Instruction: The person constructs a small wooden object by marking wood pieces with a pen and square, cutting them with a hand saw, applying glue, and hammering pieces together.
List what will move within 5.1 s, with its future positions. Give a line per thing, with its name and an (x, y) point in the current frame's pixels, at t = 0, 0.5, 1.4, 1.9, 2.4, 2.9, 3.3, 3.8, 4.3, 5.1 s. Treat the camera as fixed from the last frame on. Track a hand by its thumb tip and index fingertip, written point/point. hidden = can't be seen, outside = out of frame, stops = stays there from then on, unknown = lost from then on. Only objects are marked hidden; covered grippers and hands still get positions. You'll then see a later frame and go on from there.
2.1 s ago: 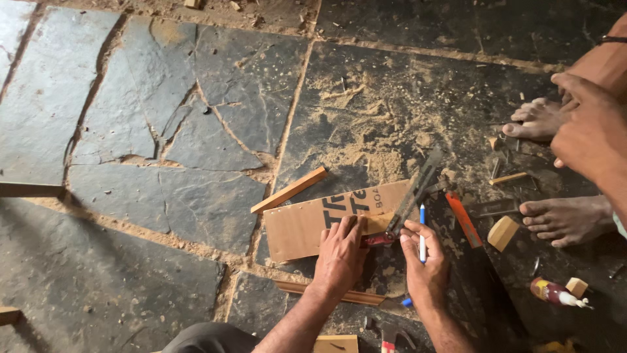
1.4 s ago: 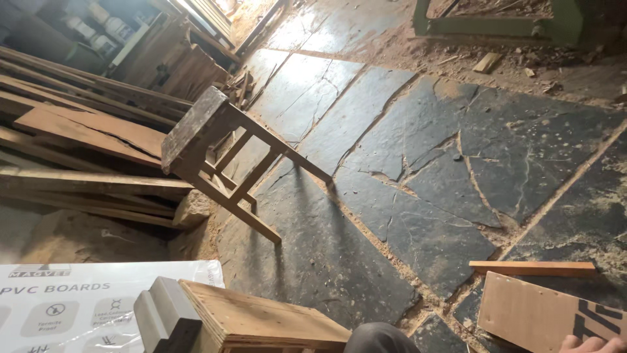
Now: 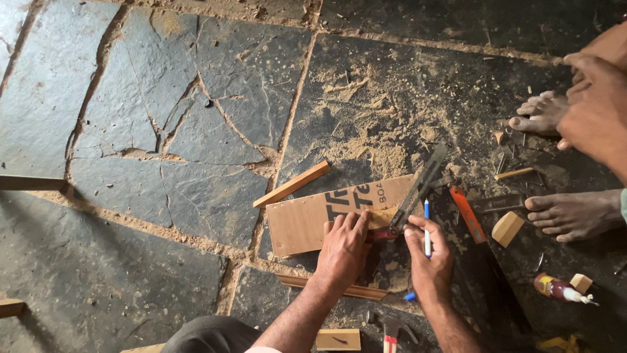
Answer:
red-handled bevel square: (406, 206) (405, 206) (404, 210) (378, 196) (393, 206) stops
blue and white pen: (427, 228) (426, 229) (426, 230) (468, 209) (438, 214) (436, 216) (435, 217) stops
left hand: (365, 246)/(366, 210) (365, 245)/(366, 211) (365, 244)/(368, 212) (354, 204)/(362, 198) (353, 202)/(356, 199) (368, 215)/(360, 195) stops
right hand: (410, 233)/(411, 221) (408, 233)/(411, 221) (408, 235)/(411, 223) (434, 219)/(453, 200) (418, 229)/(427, 211) (417, 234)/(426, 219) (415, 233)/(424, 218) (416, 234)/(425, 219) (414, 234)/(423, 219) (413, 235)/(420, 217)

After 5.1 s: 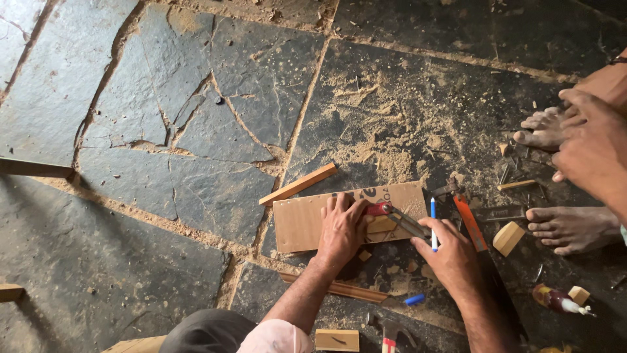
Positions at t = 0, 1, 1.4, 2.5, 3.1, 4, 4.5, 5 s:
printed plywood board with attached guide block: (351, 216) (336, 207) (338, 211) (340, 204) (341, 203) (339, 214) stops
red-handled bevel square: (398, 216) (340, 330) stops
blue and white pen: (434, 225) (448, 305) (512, 275) stops
left hand: (371, 218)/(366, 203) (341, 230)/(356, 190) (331, 226)/(346, 195) (361, 234)/(363, 202) (355, 228)/(361, 202) (362, 233)/(358, 209) (365, 235)/(358, 210) (372, 225)/(360, 204)
right hand: (415, 244)/(422, 226) (423, 325)/(439, 290) (482, 286)/(504, 260) (568, 177)/(523, 144) (566, 175)/(519, 145) (560, 181)/(504, 147) (590, 154)/(545, 160) (479, 251)/(478, 242)

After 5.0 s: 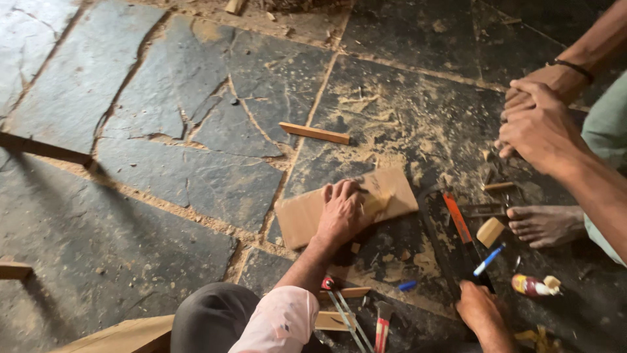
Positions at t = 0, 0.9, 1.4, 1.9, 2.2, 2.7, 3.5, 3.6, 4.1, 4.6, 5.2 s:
printed plywood board with attached guide block: (346, 207) (361, 212) (367, 227) (412, 310) outside outside outside stops
blue and white pen: (489, 260) (518, 256) (503, 268) outside outside outside outside outside outside outside outside
left hand: (375, 218)/(364, 199) (368, 231)/(346, 192) (369, 223)/(353, 203) (408, 306)/(391, 270) outside outside outside stops
right hand: (465, 249)/(464, 242) (498, 268)/(508, 249) (484, 258)/(492, 258) (534, 333)/(526, 315) outside outside outside outside outside outside outside

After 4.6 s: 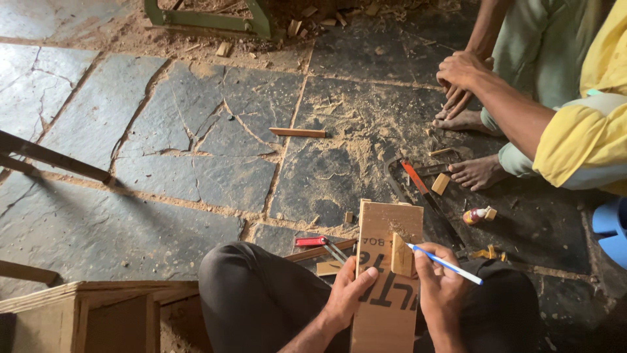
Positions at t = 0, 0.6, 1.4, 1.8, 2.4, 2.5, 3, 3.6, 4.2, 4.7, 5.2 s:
printed plywood board with attached guide block: (387, 283) (387, 282) (388, 282) (387, 281) (384, 279) (385, 279) (386, 280) (378, 276) (358, 228) (333, 183) (333, 183)
blue and white pen: (445, 264) (444, 274) (445, 266) (443, 280) (440, 262) (441, 264) (449, 247) (430, 291) (390, 245) (448, 213) (444, 219)
left hand: (372, 270)/(375, 261) (372, 269)/(374, 260) (372, 270)/(375, 260) (372, 268)/(374, 260) (370, 267)/(372, 260) (370, 267)/(372, 260) (371, 269)/(373, 260) (361, 266)/(367, 258) (373, 203)/(352, 196) (351, 189)/(360, 180) (337, 191)/(340, 186)
right hand: (420, 255)/(420, 250) (419, 264)/(419, 258) (419, 255)/(419, 250) (417, 268)/(417, 262) (416, 257)/(416, 253) (415, 256)/(414, 254) (425, 239)/(426, 232) (411, 273)/(398, 263) (371, 236)/(379, 218) (440, 219)/(457, 224) (444, 223)/(455, 228)

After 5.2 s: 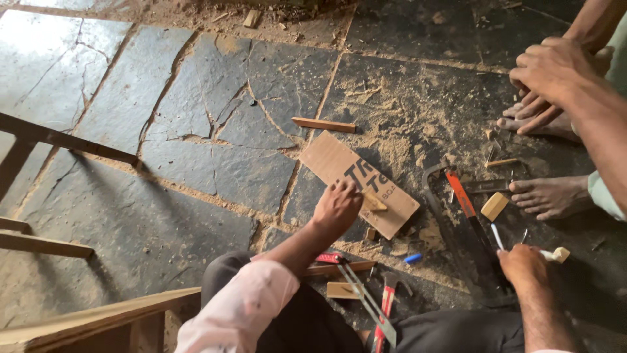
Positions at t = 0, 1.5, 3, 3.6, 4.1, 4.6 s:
printed plywood board with attached guide block: (359, 184) (353, 184) (353, 184) (348, 193) stops
red-handled bevel square: (359, 287) (394, 259) (374, 258) (374, 258) (380, 259) (381, 259)
blue and white pen: (498, 238) (485, 257) stops
grooved wooden moulding strip: (334, 269) (335, 276) (331, 197) (323, 200) (318, 200) (319, 195)
left hand: (354, 207)/(358, 200) (344, 280)/(336, 261) (331, 200)/(343, 197) (347, 211)/(349, 202) (351, 213)/(349, 206) (349, 203)/(348, 204)
right hand: (497, 247)/(512, 254) (427, 289)/(433, 281) (365, 231)/(378, 197) (383, 282)/(394, 257) (384, 266)/(393, 253) (383, 267)/(391, 254)

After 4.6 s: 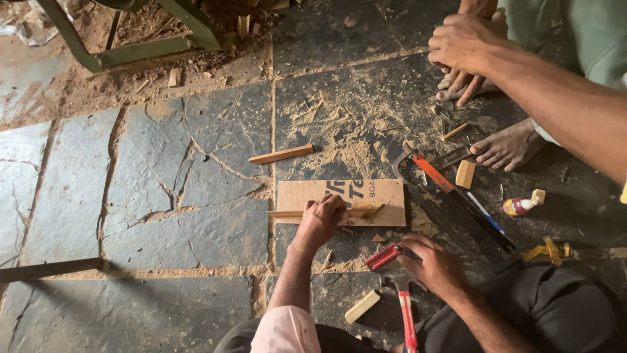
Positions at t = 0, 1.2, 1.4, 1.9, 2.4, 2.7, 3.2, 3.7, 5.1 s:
red-handled bevel square: (394, 252) (389, 251) (389, 251) (390, 252) (389, 251) (388, 251) (388, 252) (388, 252) (379, 251)
grooved wooden moulding strip: (313, 214) (314, 200) (314, 200) (315, 201) (315, 202) (315, 202) (315, 203) (315, 203) (375, 221)
left hand: (344, 210)/(344, 212) (357, 203)/(360, 197) (356, 204)/(360, 197) (358, 202)/(362, 198) (346, 206)/(368, 198) (346, 204)/(367, 198) (345, 205)/(366, 198) (347, 205)/(363, 201) (362, 196)/(357, 183)
right hand: (399, 260)/(401, 244) (393, 259)/(398, 245) (394, 260)/(398, 247) (395, 261)/(398, 248) (393, 262)/(396, 248) (393, 262)/(396, 248) (393, 263)/(396, 249) (392, 264)/(396, 251) (379, 252)/(382, 219)

